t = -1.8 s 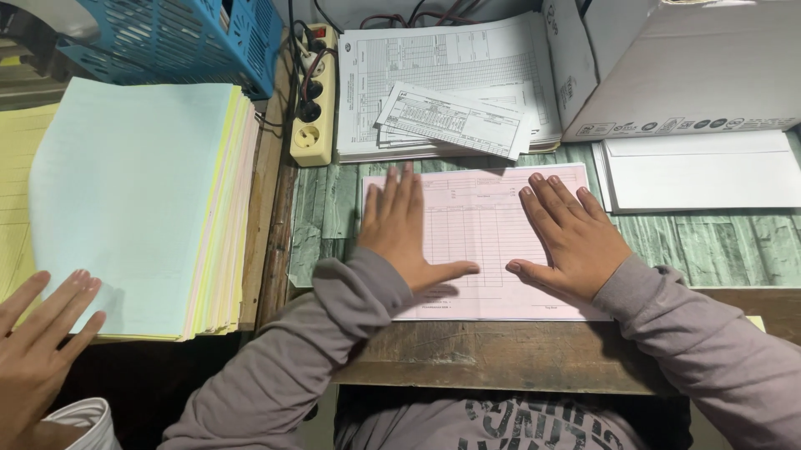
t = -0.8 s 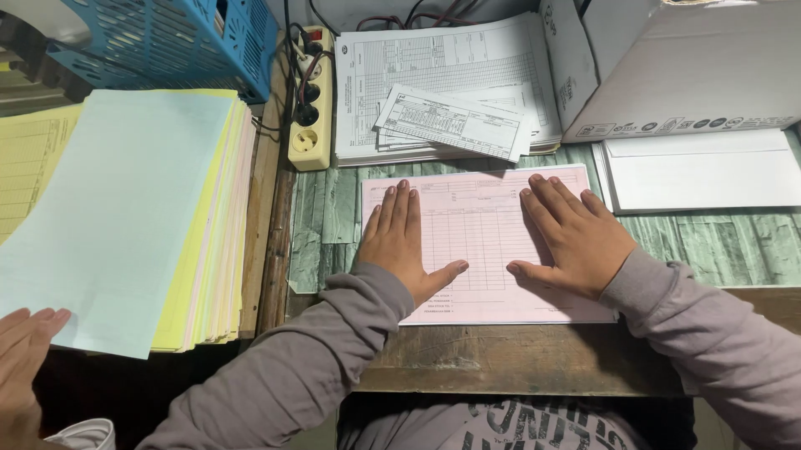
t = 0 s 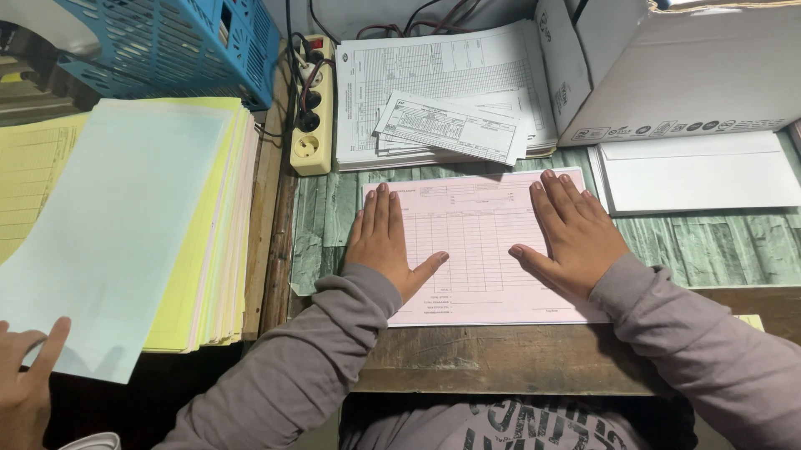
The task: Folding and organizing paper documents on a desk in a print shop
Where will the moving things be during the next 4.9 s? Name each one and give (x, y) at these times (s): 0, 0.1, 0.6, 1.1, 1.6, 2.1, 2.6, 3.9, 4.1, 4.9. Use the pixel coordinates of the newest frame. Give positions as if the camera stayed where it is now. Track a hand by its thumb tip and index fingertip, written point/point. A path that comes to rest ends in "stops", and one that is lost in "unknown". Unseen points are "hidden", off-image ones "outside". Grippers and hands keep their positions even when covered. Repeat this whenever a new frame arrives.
white grid-table form: (451, 127) (451, 127) (451, 127) (464, 128) (432, 168) (453, 199) (462, 178) (483, 248) (482, 243) (477, 249)
left hand: (446, 255)/(394, 197) (447, 257)/(385, 198) (426, 224)/(372, 173) (423, 195)/(413, 196) (439, 185)/(435, 183) (478, 222)/(470, 200) (408, 199)/(410, 211) (397, 258)/(365, 157) (396, 255)/(361, 151) (395, 252)/(427, 226)
right hand: (511, 248)/(533, 189) (510, 249)/(532, 189) (539, 199)/(545, 178) (519, 163)/(517, 161) (476, 241)/(484, 213) (495, 221)/(504, 203) (521, 189)/(522, 190) (586, 259)/(555, 222) (583, 254)/(554, 215) (526, 241)/(539, 207)

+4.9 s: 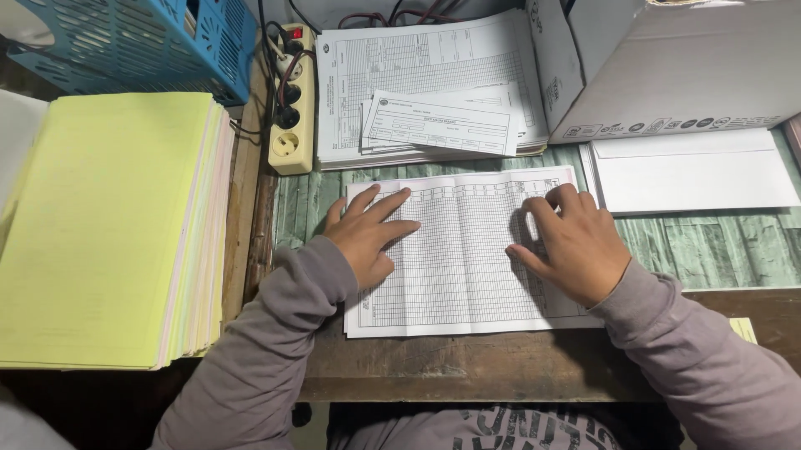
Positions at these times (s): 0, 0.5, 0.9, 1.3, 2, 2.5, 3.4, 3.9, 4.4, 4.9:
white form with round logos: (443, 122) (443, 122) (443, 122) (443, 122) (443, 122) (443, 122) (443, 122) (443, 122) (404, 202) (411, 207)
left hand: (380, 258)/(414, 231) (465, 275)/(475, 216) (475, 298)/(461, 212) (444, 267)/(404, 189) (474, 319)/(467, 228) (441, 254)/(383, 188) (453, 275)/(404, 194) (423, 232)/(384, 181) (406, 196)/(412, 193) (434, 225)/(432, 210)
right hand: (517, 247)/(529, 210) (510, 253)/(466, 221) (473, 296)/(473, 220) (480, 293)/(496, 212) (467, 282)/(471, 206) (499, 250)/(516, 192) (495, 261)/(503, 198) (507, 196)/(500, 170) (459, 261)/(455, 264) (475, 239)/(467, 183)

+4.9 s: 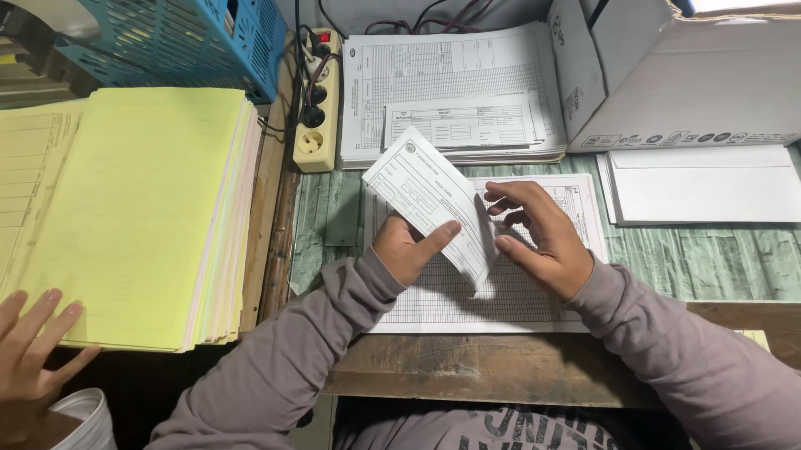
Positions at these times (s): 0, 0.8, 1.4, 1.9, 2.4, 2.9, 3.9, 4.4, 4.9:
white form with round logos: (432, 206) (440, 230) (441, 229) (463, 224) (476, 206) (490, 186) (488, 256) stops
left hand: (458, 222)/(454, 209) (485, 292)/(475, 188) (460, 290)/(465, 246) (467, 254)/(462, 219) (448, 220)/(449, 199) (389, 192)/(362, 150) (423, 258)/(403, 225) (425, 258)/(408, 222) (476, 272)/(469, 240)
right hand: (496, 237)/(489, 184) (473, 287)/(474, 198) (476, 284)/(479, 199) (485, 283)/(484, 199) (511, 244)/(507, 177) (584, 198)/(605, 150) (550, 267)/(553, 213) (535, 274)/(546, 200) (498, 263)/(502, 235)

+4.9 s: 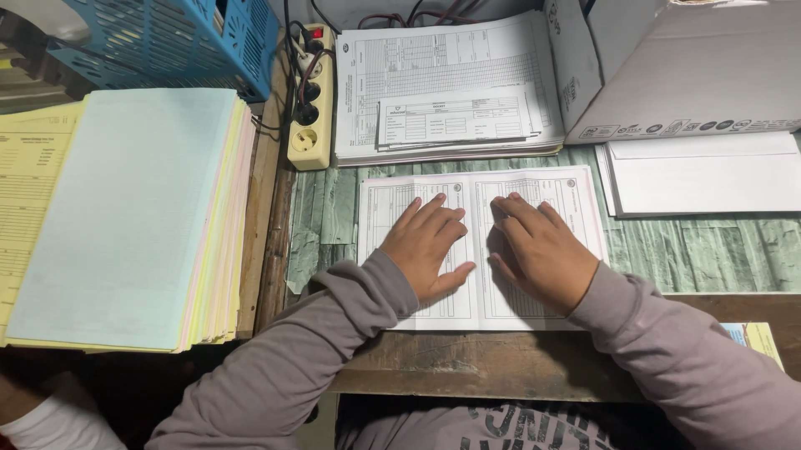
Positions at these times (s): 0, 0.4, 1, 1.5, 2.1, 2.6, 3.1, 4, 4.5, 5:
white form with shield logos: (453, 119) (453, 119) (453, 119) (453, 119) (453, 119) (453, 119) (453, 119) (420, 185) (411, 178) (410, 204)
left hand: (469, 268)/(463, 235) (469, 272)/(442, 196) (488, 307)/(486, 223) (475, 271)/(449, 192) (488, 311)/(481, 221) (467, 262)/(421, 189) (445, 226)/(404, 178) (413, 180)/(421, 190) (431, 196)/(439, 197) (460, 228)/(457, 213)
right hand: (493, 258)/(497, 230) (481, 262)/(498, 195) (499, 243)/(523, 184) (476, 262)/(488, 194) (503, 236)/(518, 180) (495, 244)/(515, 180) (522, 188)/(514, 147) (461, 243)/(470, 235) (463, 220)/(466, 161) (454, 233)/(451, 181)

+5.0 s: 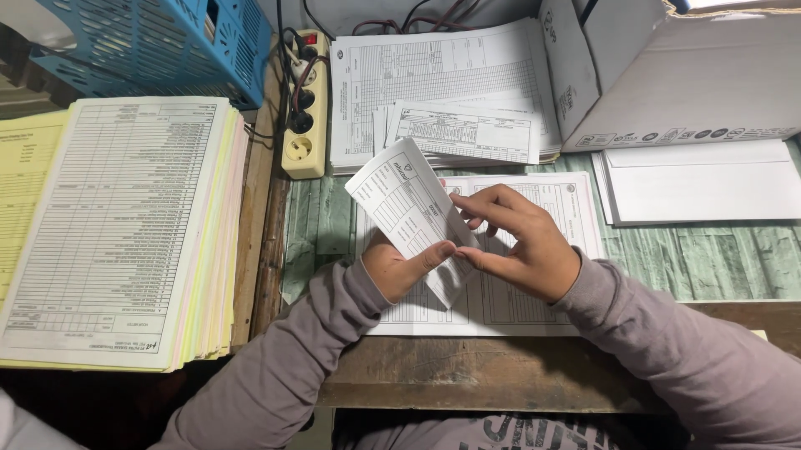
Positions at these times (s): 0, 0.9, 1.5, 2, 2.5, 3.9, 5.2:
white form with shield logos: (413, 219) (416, 222) (436, 221) (450, 171) (479, 185) (482, 254) (477, 254)
left hand: (464, 243)/(459, 226) (447, 239)/(440, 220) (453, 261)/(453, 188) (352, 231)/(352, 201) (390, 201)/(361, 145) (389, 241)/(422, 229) (480, 296)/(471, 237)
right hand: (456, 246)/(454, 195) (452, 252)/(453, 205) (480, 221)/(475, 217) (557, 175)/(566, 160) (591, 188)/(610, 174) (580, 264)/(549, 222) (491, 270)/(476, 225)

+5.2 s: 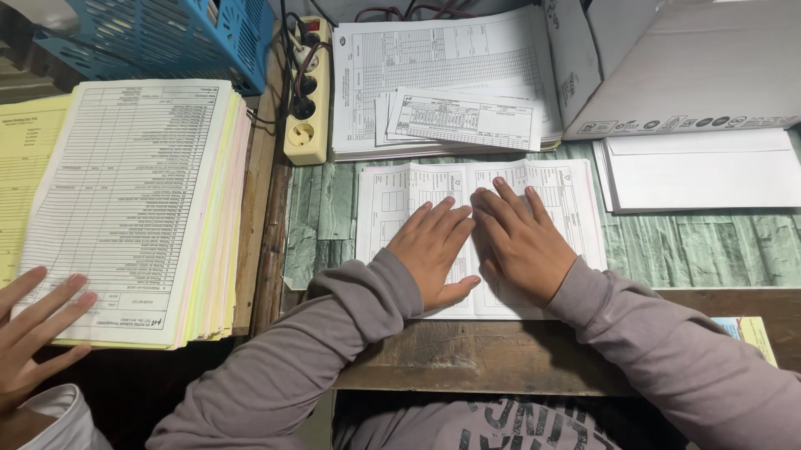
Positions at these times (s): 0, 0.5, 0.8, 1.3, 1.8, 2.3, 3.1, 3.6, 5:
left hand: (479, 282)/(470, 223) (478, 281)/(474, 221) (476, 280)/(476, 219) (449, 249)/(407, 180) (484, 300)/(469, 200) (472, 260)/(424, 184) (485, 298)/(471, 215) (436, 224)/(383, 174) (482, 297)/(460, 194)
right hand: (490, 257)/(476, 212) (493, 238)/(474, 202) (482, 261)/(471, 205) (508, 231)/(535, 174) (509, 232)/(537, 176) (494, 236)/(513, 177) (468, 285)/(464, 210) (513, 221)/(549, 170) (485, 269)/(464, 244)

